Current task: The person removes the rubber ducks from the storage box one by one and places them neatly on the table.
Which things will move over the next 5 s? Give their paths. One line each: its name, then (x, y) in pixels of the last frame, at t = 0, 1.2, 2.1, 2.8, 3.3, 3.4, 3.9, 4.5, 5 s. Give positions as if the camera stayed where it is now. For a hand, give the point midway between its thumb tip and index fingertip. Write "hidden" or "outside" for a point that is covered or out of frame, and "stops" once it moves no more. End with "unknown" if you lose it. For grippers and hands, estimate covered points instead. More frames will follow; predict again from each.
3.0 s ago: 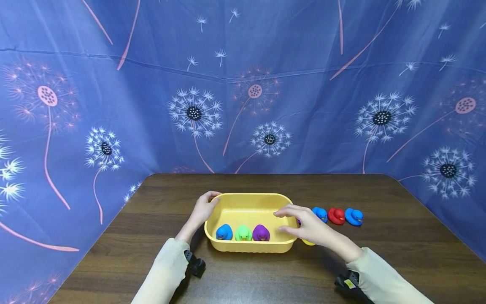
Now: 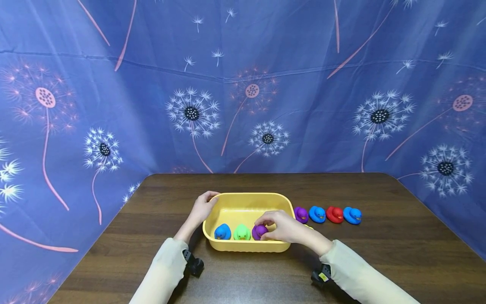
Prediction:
purple rubber duck: (259, 232) (260, 228) (269, 222) (281, 221) (286, 221) (286, 221) (293, 219) (298, 220) (306, 222)
right hand: (262, 235) (263, 230) (273, 224) (284, 224) (292, 224) (293, 224) (299, 222) (306, 222) (315, 224)

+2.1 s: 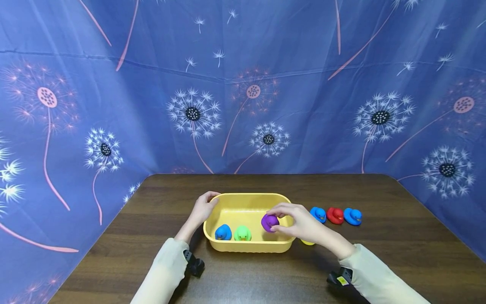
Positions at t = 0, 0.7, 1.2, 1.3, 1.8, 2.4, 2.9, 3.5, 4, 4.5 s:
purple rubber duck: (270, 223) (282, 222) (287, 222) (288, 222) (294, 220) (299, 221) (307, 222) (318, 224) (323, 226) (326, 230)
right hand: (274, 225) (285, 224) (293, 224) (294, 224) (300, 222) (307, 223) (316, 225) (326, 228) (332, 229) (333, 233)

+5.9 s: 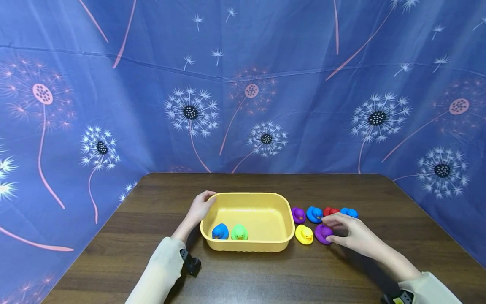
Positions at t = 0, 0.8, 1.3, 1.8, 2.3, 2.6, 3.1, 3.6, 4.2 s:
right hand: (330, 233) (316, 222) (300, 220) (287, 222) (275, 225) (269, 226) (259, 228) (251, 229) (243, 232)

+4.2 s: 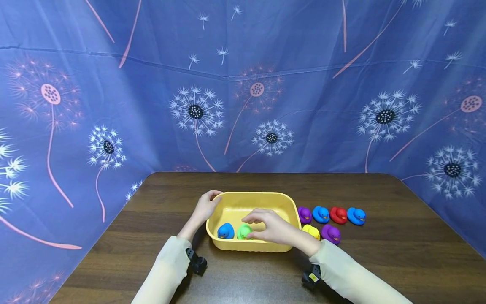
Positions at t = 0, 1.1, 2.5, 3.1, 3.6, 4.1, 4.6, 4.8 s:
green rubber duck: (245, 232) (246, 234) (246, 231) (251, 226) (262, 223) (275, 225) (287, 224) (290, 223)
right hand: (248, 232) (249, 237) (248, 233) (253, 227) (265, 224) (278, 226) (291, 225) (294, 225)

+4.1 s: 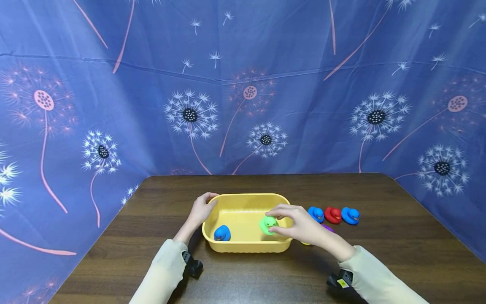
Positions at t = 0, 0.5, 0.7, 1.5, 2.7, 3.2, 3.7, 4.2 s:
green rubber duck: (269, 225) (280, 224) (283, 224) (291, 221) (317, 223) (328, 223) (338, 226) (343, 230)
right hand: (272, 226) (284, 225) (288, 225) (298, 224) (324, 225) (336, 225) (347, 228) (351, 232)

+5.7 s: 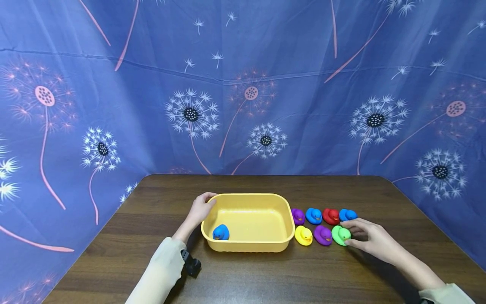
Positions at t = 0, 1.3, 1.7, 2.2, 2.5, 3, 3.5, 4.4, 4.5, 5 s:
right hand: (349, 236) (310, 217) (295, 218) (280, 215) (270, 216) (254, 222) (238, 224) (222, 228) (222, 230) (220, 235)

